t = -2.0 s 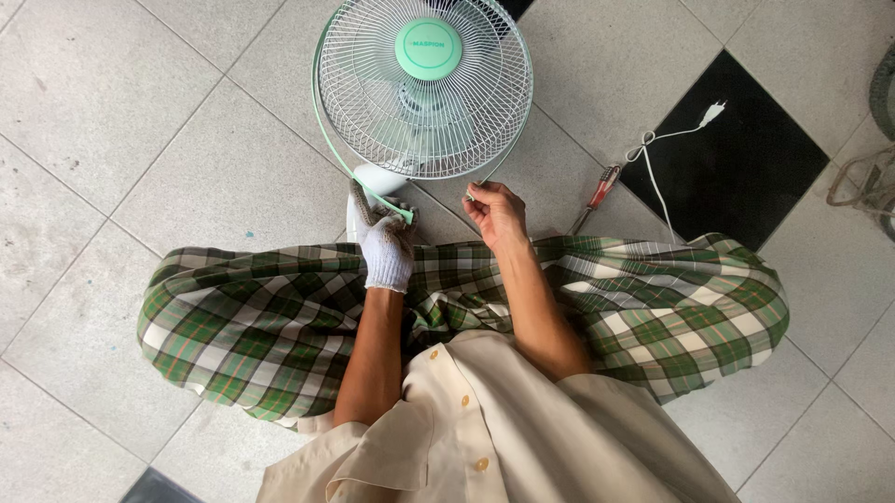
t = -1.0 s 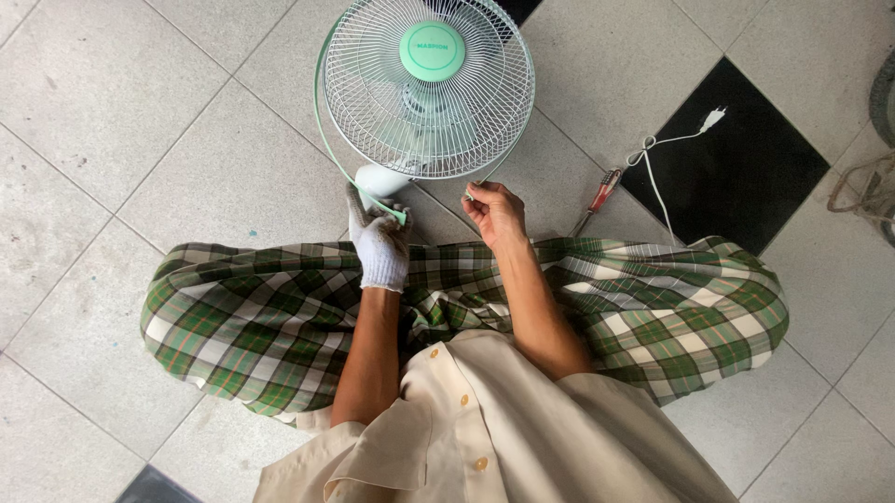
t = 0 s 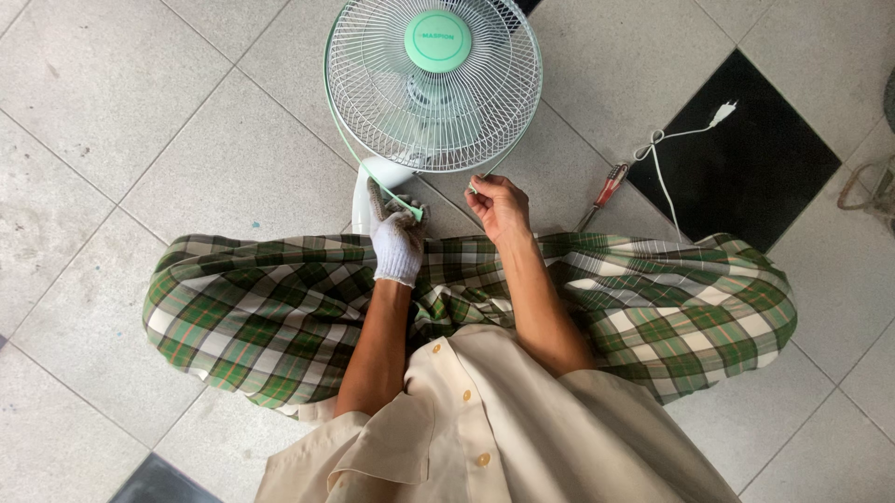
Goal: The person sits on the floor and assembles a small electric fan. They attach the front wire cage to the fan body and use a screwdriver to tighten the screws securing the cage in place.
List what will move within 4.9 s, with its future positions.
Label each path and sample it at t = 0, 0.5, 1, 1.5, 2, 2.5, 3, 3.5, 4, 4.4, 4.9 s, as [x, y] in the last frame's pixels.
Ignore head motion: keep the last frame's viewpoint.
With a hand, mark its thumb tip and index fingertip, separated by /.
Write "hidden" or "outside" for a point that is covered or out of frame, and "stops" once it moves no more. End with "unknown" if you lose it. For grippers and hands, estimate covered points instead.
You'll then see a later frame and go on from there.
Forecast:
green plastic rim band: [329, 98] [325, 97] [319, 96] [318, 94] [318, 93] [316, 94] stops
left hand: [408, 216]/[370, 184] [421, 205]/[395, 172] [430, 191]/[421, 169] [432, 185]/[424, 166] [432, 182]/[431, 169] [432, 179]/[429, 168] [432, 179]/[429, 167] [432, 178]/[431, 164] [431, 182]/[431, 166] [429, 183]/[435, 166] [431, 185]/[439, 170]
right hand: [475, 179]/[480, 179] [471, 174]/[476, 175] [463, 173]/[469, 174] [461, 169]/[467, 169] [459, 166]/[467, 175] [462, 171]/[464, 174] [460, 172]/[463, 173] [461, 177]/[459, 177] [456, 176]/[457, 178] stops

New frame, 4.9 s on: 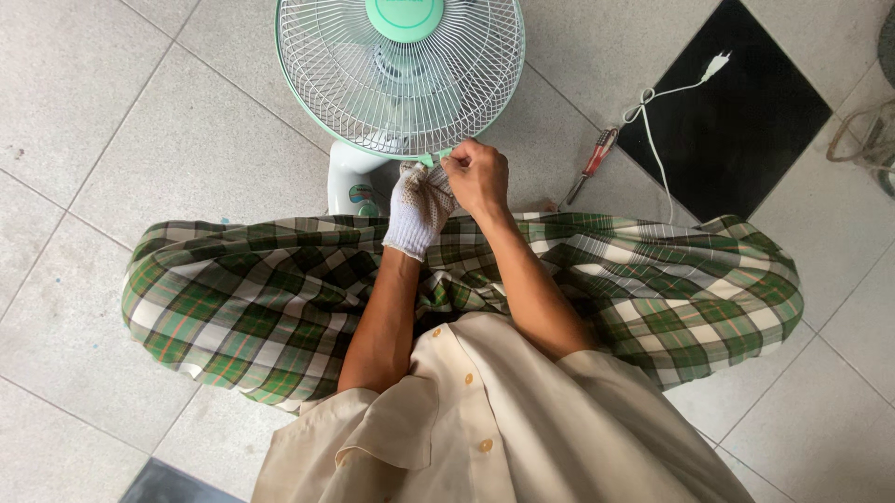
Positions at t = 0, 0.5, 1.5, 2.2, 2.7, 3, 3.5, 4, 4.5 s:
green plastic rim band: [284, 75] [282, 76] [308, 66] [310, 64] [294, 72] [291, 73] [301, 81] [309, 84] [307, 87]
red-handled screwdriver: [593, 161] [593, 161] [593, 164] [518, 133] [526, 132] [526, 136] [520, 140] [514, 147] [515, 150]
right hand: [445, 159]/[451, 163] [446, 161]/[455, 159] [596, 153]/[629, 143] [534, 124]/[564, 121] [529, 124]/[579, 112] [523, 131]/[582, 117] [522, 136]/[566, 121] [533, 132]/[541, 130] [545, 125]/[534, 136]

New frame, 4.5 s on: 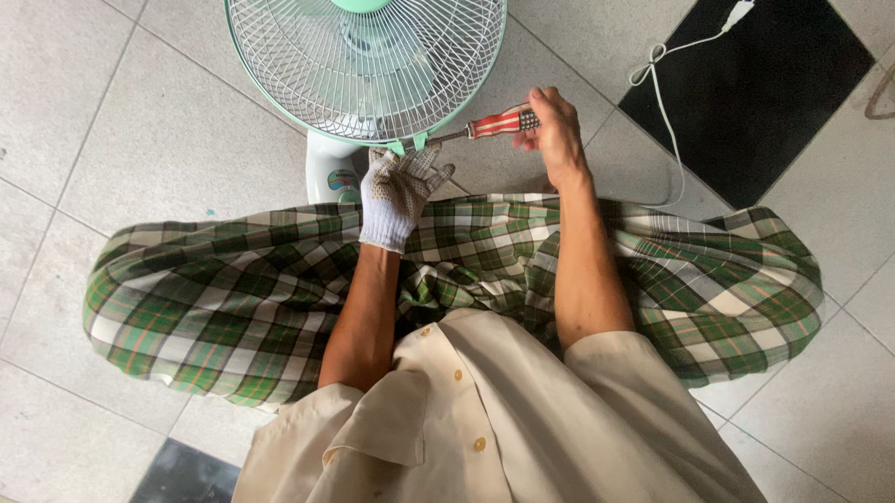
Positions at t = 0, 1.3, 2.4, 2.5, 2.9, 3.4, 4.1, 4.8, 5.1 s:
front wire cage with green cap: [364, 17] hidden outside outside outside [328, 55] outside [340, 4] outside
green plastic rim band: [242, 64] [514, 76] outside outside outside [511, 0] [324, 11] [162, 19] outside
red-handled screwdriver: [495, 124] [457, 144] [515, 50] [521, 39] stops
fan body with blades and rear cage: [366, 64] [366, 64] [366, 64] [366, 64] [366, 64] [327, 132] [336, 120] [353, 73] [352, 64]
left hand: [391, 156]/[387, 126] [384, 170]/[388, 157] [267, 142]/[258, 122] [231, 106]/[239, 98] [129, 59]/[194, 58] [102, 64]/[155, 51] [49, 106]/[117, 79] [170, 74]/[198, 77] [166, 61]/[179, 63]
right hand: [531, 90]/[519, 103] [493, 133]/[497, 149] outside outside outside [469, 27]/[480, 16] outside outside outside

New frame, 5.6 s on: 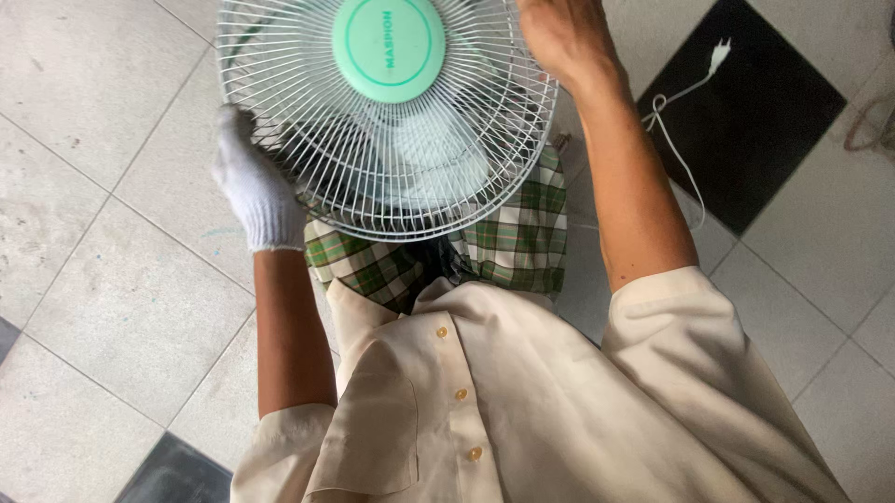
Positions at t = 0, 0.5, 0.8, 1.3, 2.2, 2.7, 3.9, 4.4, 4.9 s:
front wire cage with green cap: [389, 63] [388, 66] [396, 79] [401, 87] [401, 82] [403, 74] [352, 97] [370, 89] [376, 91]
green plastic rim band: [235, 53] [247, 47] [238, 70] [274, 43] [550, 83] [562, 83] [565, 114] stops
fan body with blades and rear cage: [399, 137] [400, 136] [404, 145] [405, 154] [397, 141] [399, 132] [373, 140] [385, 131] [394, 134]
left hand: [221, 105]/[245, 106] [221, 130]/[248, 109] [240, 138]/[244, 131] [224, 161]/[259, 125] [231, 165]/[249, 133] [251, 168]/[248, 139] [226, 172]/[229, 162] [264, 141]/[238, 130] [234, 144]/[242, 127]
right hand: outside/[527, 19] [509, 10]/outside [514, 12]/outside [624, 53]/[608, 63] [537, 181]/[544, 175] [552, 180]/[554, 173] [569, 181]/[604, 161] [562, 179]/[571, 174] [569, 183]/[582, 180]

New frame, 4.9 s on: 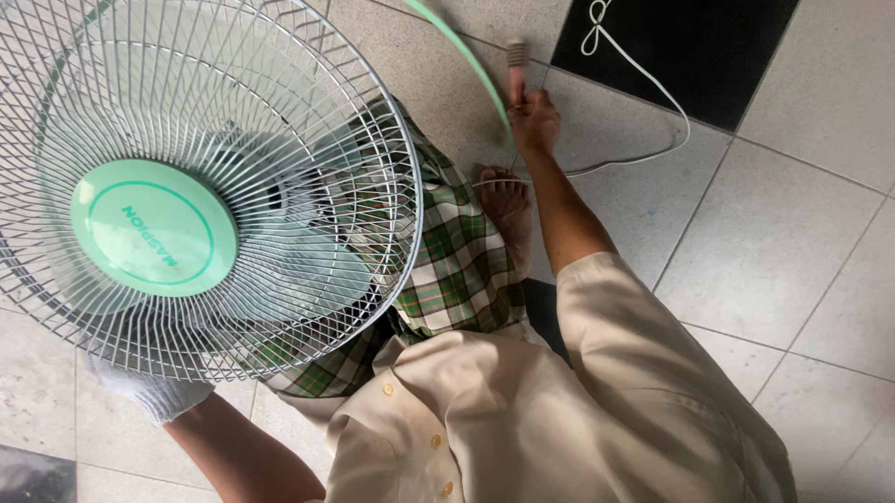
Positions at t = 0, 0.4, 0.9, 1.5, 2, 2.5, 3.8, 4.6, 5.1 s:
front wire cage with green cap: [168, 210] [169, 208] [165, 216] [161, 208] [187, 218] stops
green plastic rim band: [461, 45] [454, 49] [449, 56] [432, 39] outside outside outside outside outside
red-handled screwdriver: [516, 84] [525, 91] [501, 100] stops
fan body with blades and rear cage: [252, 198] [254, 198] [252, 203] [255, 206] [272, 246] stops
left hand: [81, 306]/[86, 271] [73, 291]/[78, 262] [88, 334]/[92, 301] [102, 312]/[101, 299] [81, 409]/[54, 381] [165, 464]/[148, 439] [227, 479]/[219, 459] [232, 472]/[225, 451] [226, 464]/[218, 446]
right hand: [512, 108]/[527, 99] [512, 108]/[514, 107] [507, 146]/[513, 136] [496, 147]/[505, 151] [508, 125]/[515, 114] [554, 215]/[565, 206] [558, 262]/[566, 256] [562, 262]/[569, 256] [552, 256]/[556, 251]

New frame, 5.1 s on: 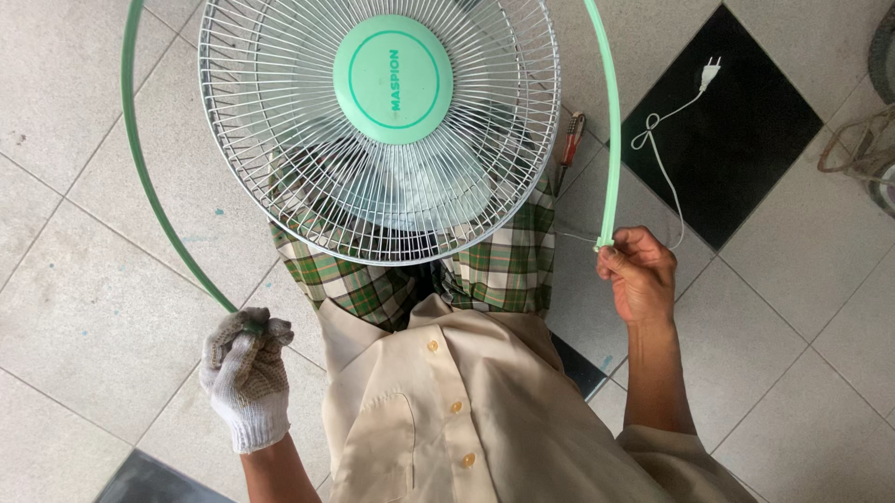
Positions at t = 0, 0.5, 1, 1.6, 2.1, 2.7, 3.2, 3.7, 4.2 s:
green plastic rim band: [130, 115] [143, 117] [156, 123] [178, 130] [152, 124] [199, 121] [208, 109] [204, 105] [206, 124]
left hand: [245, 339]/[244, 319] [246, 342]/[246, 318] [249, 353]/[251, 332] [262, 362]/[264, 341] [260, 355]/[260, 335] [314, 369]/[317, 357] [387, 340]/[389, 327] [419, 284]/[416, 280] [426, 275]/[422, 265]
right hand: [604, 248]/[611, 243] [610, 251]/[617, 245] [613, 258]/[619, 253] [603, 275]/[612, 269] [599, 268]/[605, 262] [586, 289]/[593, 282] [528, 291]/[538, 287] [473, 267]/[486, 267] [455, 254]/[462, 253]

